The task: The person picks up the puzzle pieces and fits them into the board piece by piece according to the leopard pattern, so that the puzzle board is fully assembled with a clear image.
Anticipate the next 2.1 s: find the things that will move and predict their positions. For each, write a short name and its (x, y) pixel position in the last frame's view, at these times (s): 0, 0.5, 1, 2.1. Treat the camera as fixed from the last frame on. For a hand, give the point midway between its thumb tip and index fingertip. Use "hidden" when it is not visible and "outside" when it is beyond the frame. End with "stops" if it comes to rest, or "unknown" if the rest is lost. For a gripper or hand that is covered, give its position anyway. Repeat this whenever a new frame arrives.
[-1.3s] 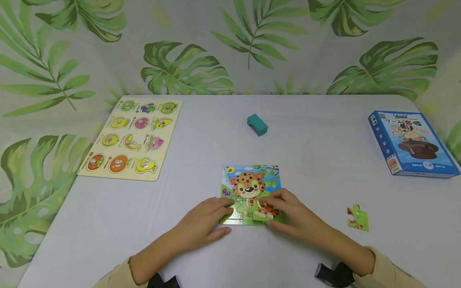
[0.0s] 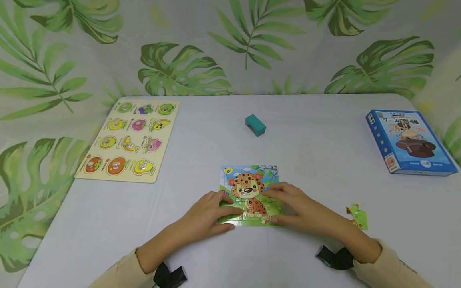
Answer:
green puzzle piece with orange edge: (357, 217) (357, 217) (357, 216) (340, 208)
right hand: (269, 206) (336, 203) (360, 208) (339, 207)

